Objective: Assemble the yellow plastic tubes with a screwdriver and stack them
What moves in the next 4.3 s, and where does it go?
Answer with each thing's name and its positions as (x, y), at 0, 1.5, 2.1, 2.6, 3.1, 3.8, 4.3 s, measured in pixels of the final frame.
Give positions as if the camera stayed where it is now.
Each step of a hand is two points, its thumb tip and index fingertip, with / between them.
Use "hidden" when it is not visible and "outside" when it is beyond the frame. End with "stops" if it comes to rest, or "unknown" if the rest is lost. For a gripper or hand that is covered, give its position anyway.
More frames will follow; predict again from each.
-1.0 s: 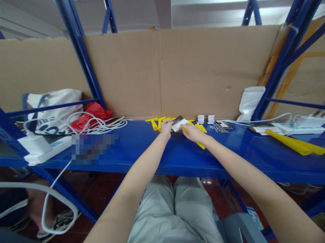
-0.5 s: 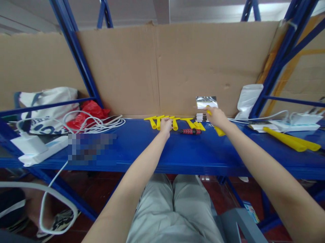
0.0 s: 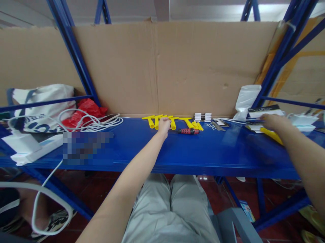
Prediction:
yellow T-shaped plastic tube: (173, 124) (173, 124) (173, 124) (173, 124) (173, 122) (190, 117) (192, 120)
left hand: (171, 122)/(169, 118) (172, 122)/(173, 119) (175, 131)/(177, 130) (178, 129)/(181, 126) (176, 127)/(178, 126) (181, 118)/(182, 116) (185, 125)/(186, 120)

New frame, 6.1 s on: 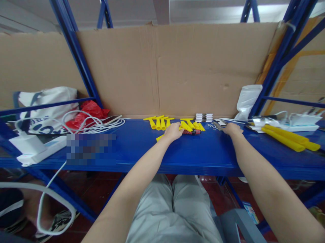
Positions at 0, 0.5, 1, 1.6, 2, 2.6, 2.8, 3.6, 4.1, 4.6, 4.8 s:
yellow T-shaped plastic tube: (172, 132) (172, 133) (172, 132) (172, 132) (172, 132) (173, 132) (173, 132) (174, 132) (175, 133) (178, 134) (178, 134)
flat metal blade: (218, 126) (219, 126) (213, 120) (188, 122) (188, 121) (188, 121) (188, 121) (190, 122) (194, 125) (198, 129) (198, 129)
left hand: (183, 129)/(182, 128) (183, 129)/(182, 128) (182, 129)/(181, 127) (182, 127)/(181, 125) (182, 126)/(181, 124) (183, 127)/(186, 120) (184, 127)/(187, 121) (185, 128)/(189, 123) (187, 130)/(193, 125) (190, 132)/(198, 127) (189, 132)/(198, 128)
right hand: (217, 127)/(224, 127) (218, 128)/(224, 127) (212, 121)/(213, 124) (193, 126)/(194, 127) (192, 125)/(193, 127) (190, 125)/(193, 127) (189, 125)/(193, 128) (192, 127)/(193, 128) (194, 126)/(193, 126) (192, 122)/(197, 124) (191, 122)/(197, 125)

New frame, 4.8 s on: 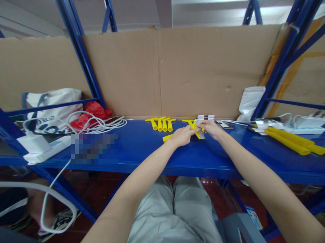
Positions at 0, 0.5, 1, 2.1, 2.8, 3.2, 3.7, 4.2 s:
flat metal blade: (200, 130) (195, 127) (195, 127) (196, 127) (195, 128) (196, 128) (203, 141) (203, 141)
small yellow plastic clamp plate: (203, 128) (203, 128) (203, 128) hidden (202, 122) (196, 124) (194, 128) (203, 123)
left hand: (191, 134)/(200, 129) (189, 130)/(194, 126) (189, 131)/(193, 126) (189, 131)/(194, 126) (189, 131)/(194, 126) (189, 132)/(191, 123) (189, 132)/(191, 126) (188, 132)/(189, 125)
right hand: (193, 123)/(199, 127) (211, 127)/(210, 128) (204, 129)/(206, 131) unknown

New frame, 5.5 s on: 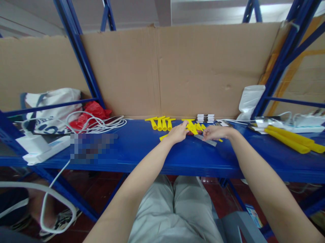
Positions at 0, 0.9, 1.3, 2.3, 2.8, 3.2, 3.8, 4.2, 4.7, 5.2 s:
flat metal blade: (206, 140) (200, 126) (198, 128) (197, 123) (202, 119) (199, 123) (193, 126) (194, 122) (194, 121) (194, 124)
left hand: (187, 131)/(189, 124) (191, 132)/(191, 126) (192, 132)/(196, 126) (191, 132)/(195, 127) (187, 131)/(190, 124) (187, 131)/(191, 124) (185, 128)/(189, 122) (188, 129)/(191, 123) stops
right hand: (202, 141)/(207, 139) (195, 124)/(202, 126) (194, 125)/(200, 127) (195, 121)/(200, 123) (199, 121)/(201, 121) (194, 126)/(200, 125) (195, 128)/(197, 131) (195, 124)/(198, 127) (196, 124)/(198, 127) (196, 127)/(198, 128)

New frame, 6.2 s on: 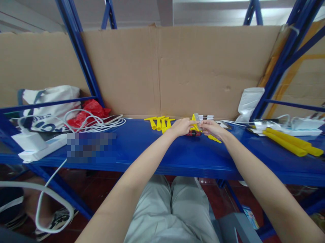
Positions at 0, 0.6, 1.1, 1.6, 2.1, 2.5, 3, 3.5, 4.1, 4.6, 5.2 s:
yellow T-shaped plastic tube: (179, 127) (175, 132) stops
flat metal blade: (198, 122) (194, 126) (196, 128) (197, 129) hidden hidden hidden hidden hidden hidden hidden
small yellow plastic clamp plate: (213, 138) (213, 138) (213, 139) (203, 124) (197, 128) (195, 128) (195, 129) (195, 129) (195, 129) (194, 127) (193, 125)
left hand: (192, 126)/(198, 122) (189, 129)/(194, 125) (189, 131)/(194, 126) (190, 131)/(195, 127) (191, 132)/(195, 132) (189, 131)/(193, 133) (194, 128)/(191, 134) (193, 127)/(192, 129) (194, 132)/(194, 128) (193, 132)/(192, 128) (191, 129)/(193, 125)
right hand: (196, 125)/(201, 127) (203, 127)/(204, 129) (205, 138)/(213, 138) (200, 123)/(205, 125) (194, 125)/(196, 126) (194, 125)/(191, 126) (195, 127)/(195, 125) stops

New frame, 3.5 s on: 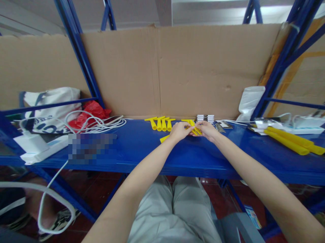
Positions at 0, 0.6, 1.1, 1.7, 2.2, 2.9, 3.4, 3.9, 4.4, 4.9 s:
small yellow plastic clamp plate: (196, 129) (195, 129) (194, 127) (193, 124) (192, 124) (191, 124) (192, 125) (193, 126) (195, 128) (200, 132)
left hand: (193, 127)/(192, 128) (195, 131)/(194, 127) (193, 132)/(193, 128) (191, 129)/(194, 125) (190, 128)/(192, 125) (189, 128)/(190, 125) (190, 129)/(193, 123) (189, 129)/(194, 126) (191, 131)/(196, 127) (195, 134)/(200, 131)

